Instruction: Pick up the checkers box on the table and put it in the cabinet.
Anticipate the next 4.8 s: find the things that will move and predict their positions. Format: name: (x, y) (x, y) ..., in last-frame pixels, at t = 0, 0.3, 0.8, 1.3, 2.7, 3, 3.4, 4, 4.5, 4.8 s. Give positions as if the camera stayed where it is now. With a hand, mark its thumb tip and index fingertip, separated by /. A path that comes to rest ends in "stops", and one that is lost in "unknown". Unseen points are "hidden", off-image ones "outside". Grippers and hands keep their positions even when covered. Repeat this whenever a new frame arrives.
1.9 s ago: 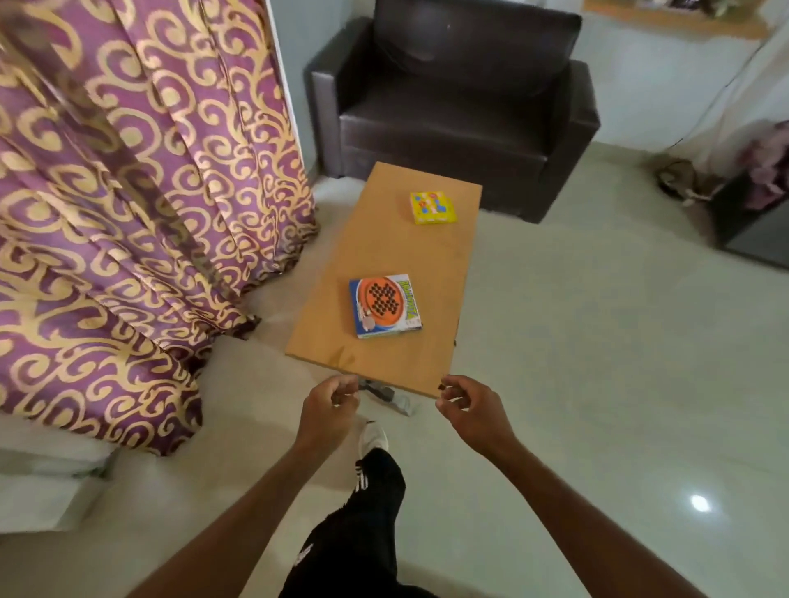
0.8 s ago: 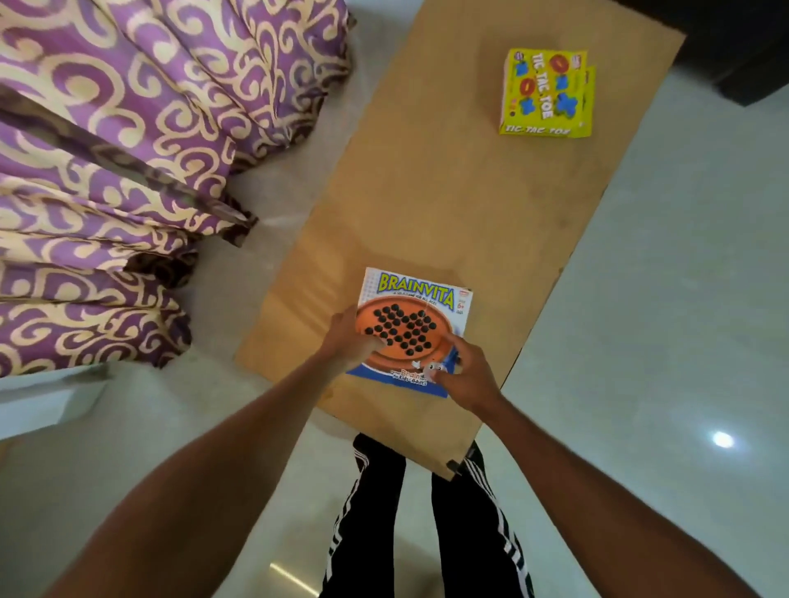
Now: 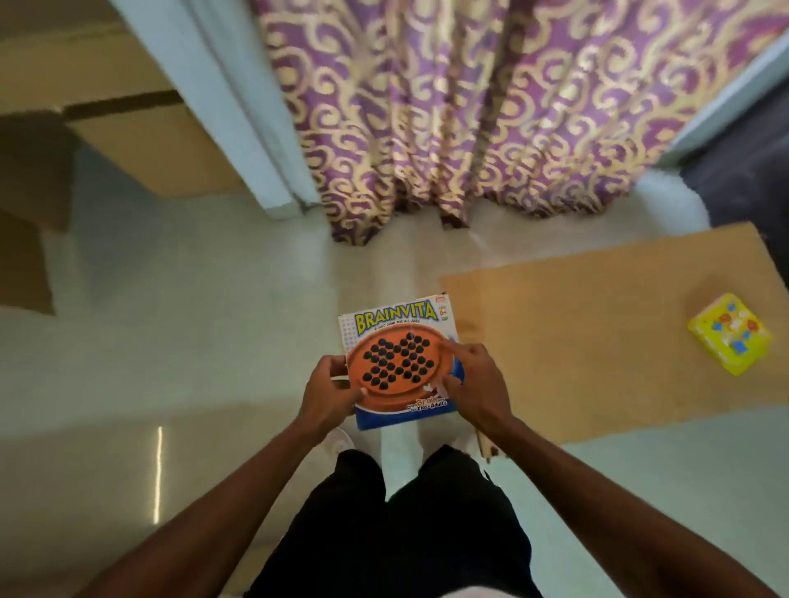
Brainvita checkers game box: (401, 360) (203, 347) outside outside outside outside outside outside outside outside
left hand: (371, 390)/(353, 368) (173, 386)/(154, 371) outside outside outside outside outside outside outside outside
right hand: (440, 373)/(444, 336) (239, 348)/(226, 305) outside outside outside outside outside outside outside outside

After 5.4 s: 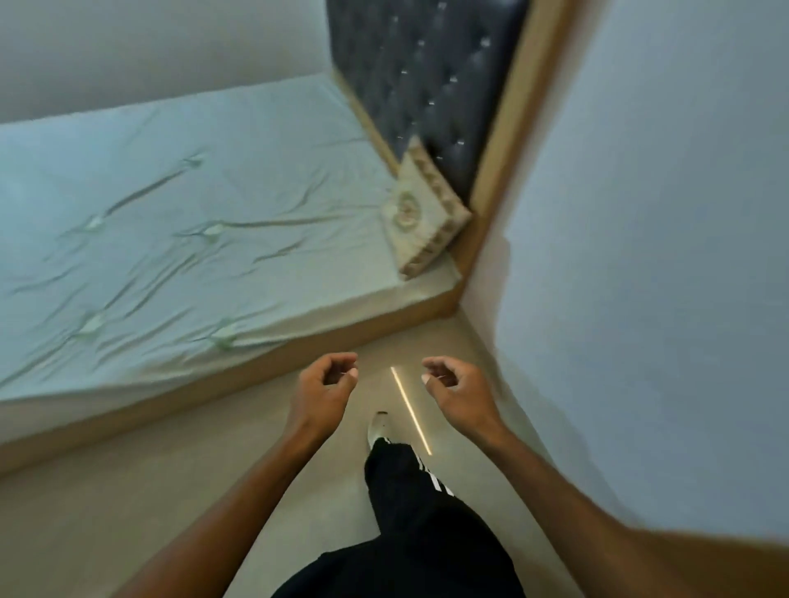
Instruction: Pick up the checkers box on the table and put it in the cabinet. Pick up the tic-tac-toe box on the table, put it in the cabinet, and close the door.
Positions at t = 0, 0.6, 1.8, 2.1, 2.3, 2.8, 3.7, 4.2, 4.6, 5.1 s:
left hand: (355, 373)/(358, 360) outside outside outside unknown
right hand: (424, 378)/(420, 366) (61, 349)/(56, 347) outside outside outside outside outside outside outside outside

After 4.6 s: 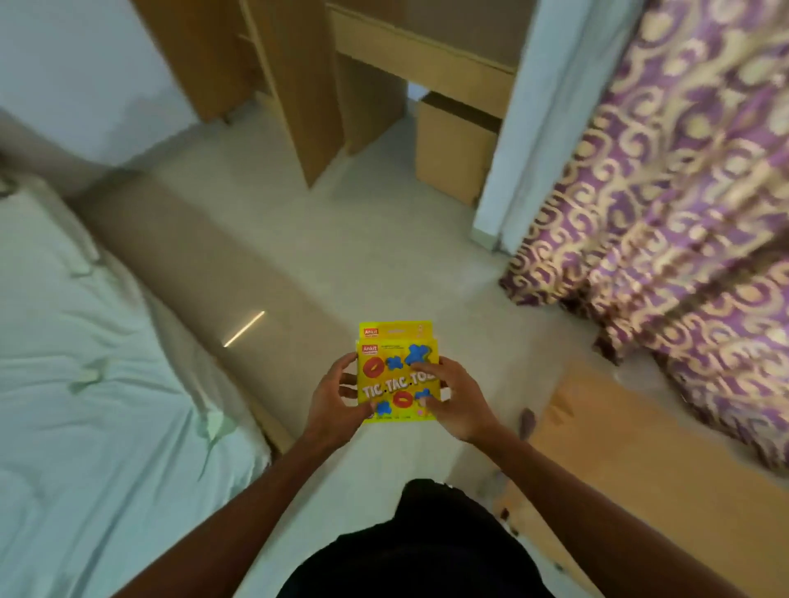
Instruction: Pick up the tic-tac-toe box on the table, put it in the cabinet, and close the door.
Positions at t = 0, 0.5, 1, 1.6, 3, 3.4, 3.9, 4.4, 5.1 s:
yellow tic-tac-toe box: (398, 374) (253, 220) (145, 119) (137, 24) outside outside stops
left hand: (381, 407)/(359, 358) (238, 241)/(212, 210) (132, 134)/(108, 110) (122, 30)/(109, 10) outside outside outside outside outside
right hand: (427, 404)/(414, 369) (278, 226)/(256, 204) (165, 118)/(144, 100) (148, 22)/(139, 5) outside outside outside outside outside

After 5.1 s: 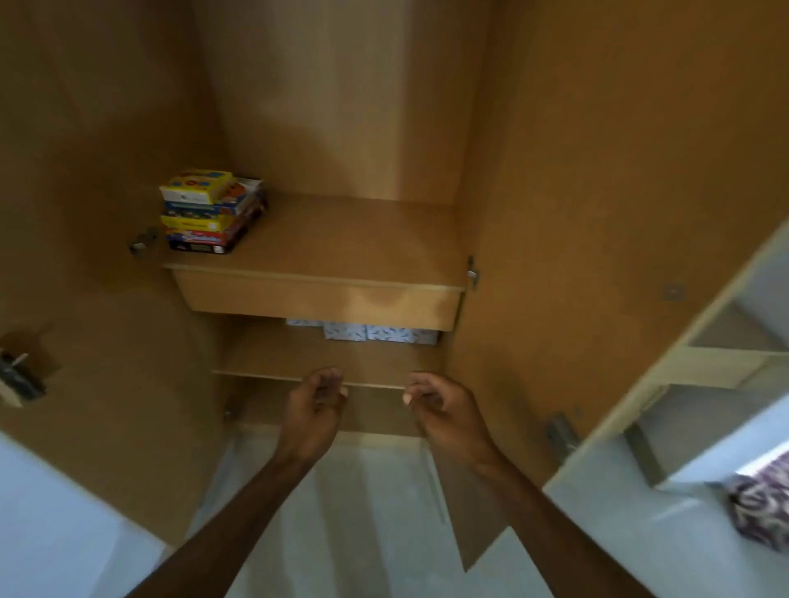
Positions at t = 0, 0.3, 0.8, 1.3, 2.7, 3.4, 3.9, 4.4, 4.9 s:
wooden cabinet door with handle and keyhole: (604, 247) (604, 247) (615, 249) (443, 211) (315, 96) outside stops
wooden cabinet door with handle and inside latch: (80, 296) (80, 296) (80, 296) (80, 296) (80, 296) (80, 296) outside outside (74, 138)
left hand: (345, 391)/(345, 375) (510, 423)/(518, 401) (628, 408)/(626, 362) (366, 357)/(362, 314) (281, 216)/(290, 187) (112, 338)/(108, 319) outside outside (178, 233)/(183, 232)
right hand: (405, 397)/(406, 378) (600, 442)/(592, 432) (647, 398)/(622, 351) (401, 330)/(398, 323) (308, 209)/(305, 208) (180, 313)/(171, 305) outside (14, 317)/(45, 293) (195, 255)/(227, 241)

